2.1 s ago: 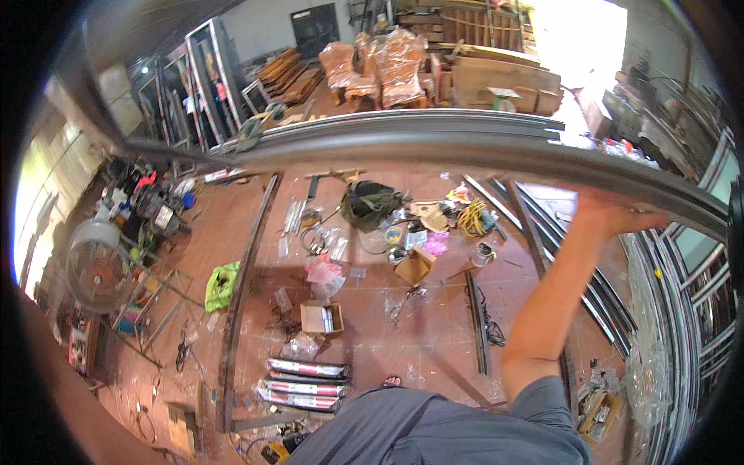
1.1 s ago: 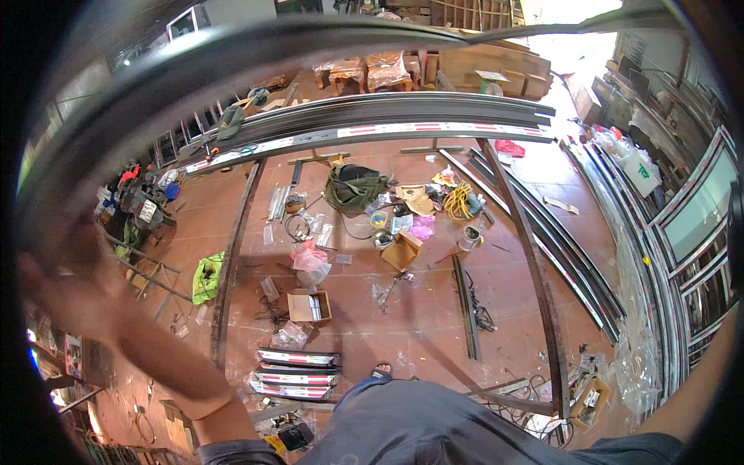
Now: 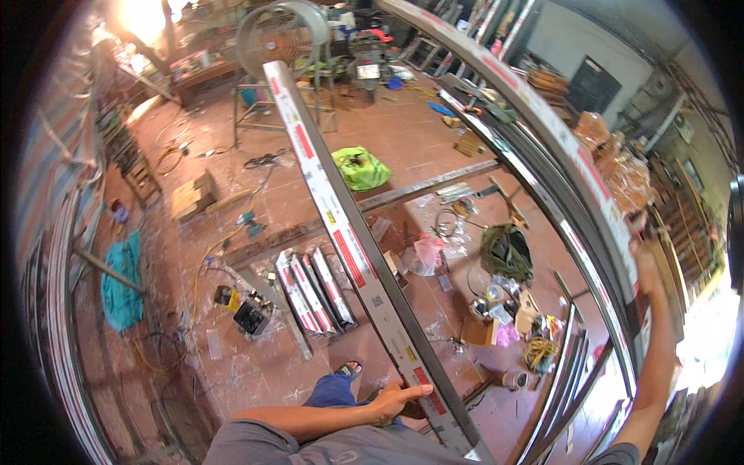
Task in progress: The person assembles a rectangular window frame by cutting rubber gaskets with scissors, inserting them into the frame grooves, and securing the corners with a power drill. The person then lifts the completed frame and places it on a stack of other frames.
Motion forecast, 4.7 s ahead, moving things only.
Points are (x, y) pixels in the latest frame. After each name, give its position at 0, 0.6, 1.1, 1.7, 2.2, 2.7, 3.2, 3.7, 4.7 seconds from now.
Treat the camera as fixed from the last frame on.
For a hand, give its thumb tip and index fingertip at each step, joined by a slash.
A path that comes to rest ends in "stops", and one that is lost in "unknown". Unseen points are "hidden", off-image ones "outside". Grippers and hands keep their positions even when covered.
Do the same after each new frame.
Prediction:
three-sided aluminium frame: (372, 285) (362, 332) (368, 314) (292, 242) (302, 440) stops
left hand: (427, 387)/(429, 389) (419, 403)/(413, 409) (379, 403)/(365, 397) (213, 407)/(219, 414) (203, 388)/(208, 395) (87, 301)/(83, 310) (63, 293)/(58, 307) (63, 296)/(60, 309) (165, 245)/(171, 249)
right hand: (635, 244)/(630, 249) (544, 295)/(540, 308) (527, 298)/(536, 285) (354, 264)/(376, 240) (344, 258)/(366, 243) (235, 185)/(243, 164) (133, 214)/(136, 209) (68, 225)/(64, 222) (66, 258)/(64, 257)

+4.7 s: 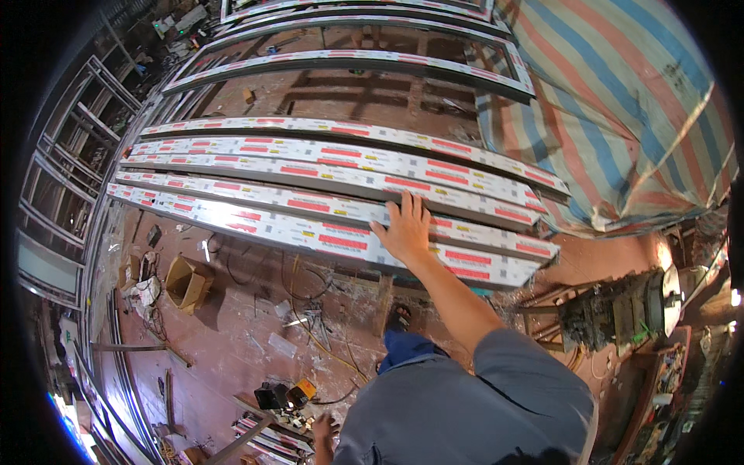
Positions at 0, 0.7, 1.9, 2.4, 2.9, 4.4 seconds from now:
long aluminium profile with white and red film: (343, 176) (346, 175) (199, 227) stops
left hand: (327, 412)/(326, 412) (337, 412)/(338, 412) (383, 388)/(380, 391) (362, 417)/(364, 418) (381, 420)/(384, 420) (370, 418)/(369, 416)
right hand: (376, 225)/(392, 206) (388, 199)/(405, 179) (391, 145)/(403, 125) (355, 212)/(360, 184) (355, 215)/(363, 188) (355, 222)/(358, 196)

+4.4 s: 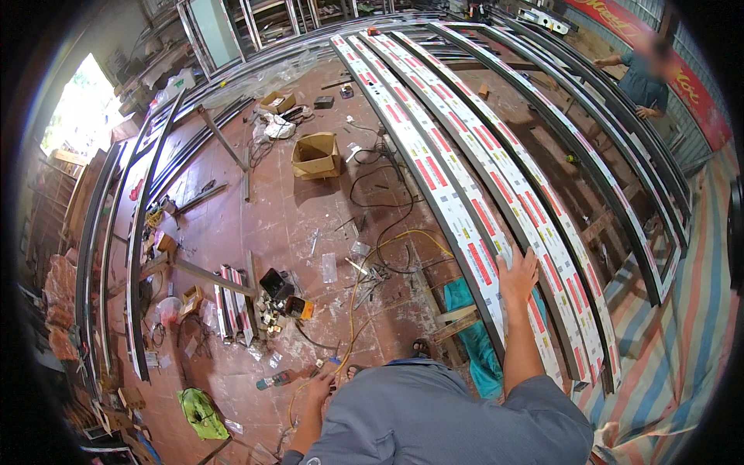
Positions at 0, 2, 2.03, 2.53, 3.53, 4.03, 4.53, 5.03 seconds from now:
long aluminium profile with white and red film: (494, 180) (503, 192) (500, 191) (459, 138) (454, 130) (454, 129) (475, 156) (500, 191)
left hand: (335, 378)/(334, 376) (340, 370)/(338, 372) (341, 370)/(339, 371) (349, 370)/(346, 373) (345, 372)/(343, 375) (349, 372)/(347, 376) (348, 378)/(346, 379) (337, 379)/(335, 380)
right hand: (501, 259)/(519, 246) (515, 250)/(535, 241) (514, 250)/(534, 241) (515, 247)/(538, 231) (522, 243)/(541, 228) (522, 243)/(542, 228) (515, 245)/(540, 232) (513, 249)/(536, 235)

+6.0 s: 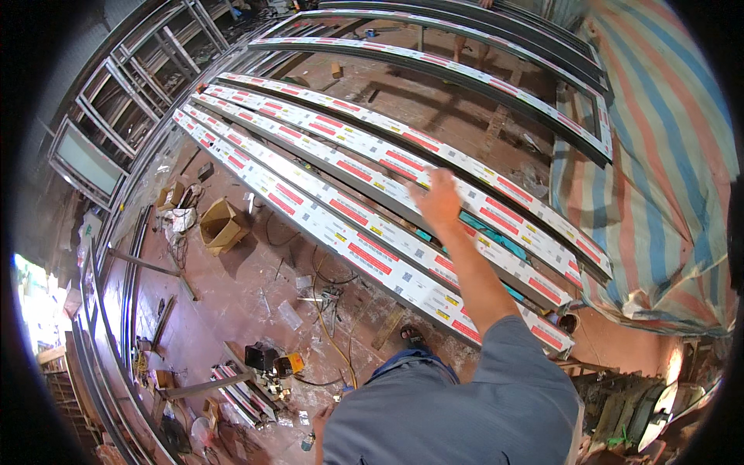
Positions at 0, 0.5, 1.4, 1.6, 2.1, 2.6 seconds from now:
long aluminium profile with white and red film: (436, 148) (416, 140) (435, 122) (436, 127) (413, 124) (404, 116)
left hand: (332, 404)/(332, 406) (345, 405)/(343, 404) (349, 406)/(345, 407) (349, 393)/(347, 394) (352, 382)/(350, 382) (365, 386)/(362, 386)
right hand: (409, 187)/(426, 169) (454, 170)/(463, 153) (467, 157)/(480, 135) (463, 161)/(476, 142) (459, 168)/(472, 151) (465, 162)/(475, 146)

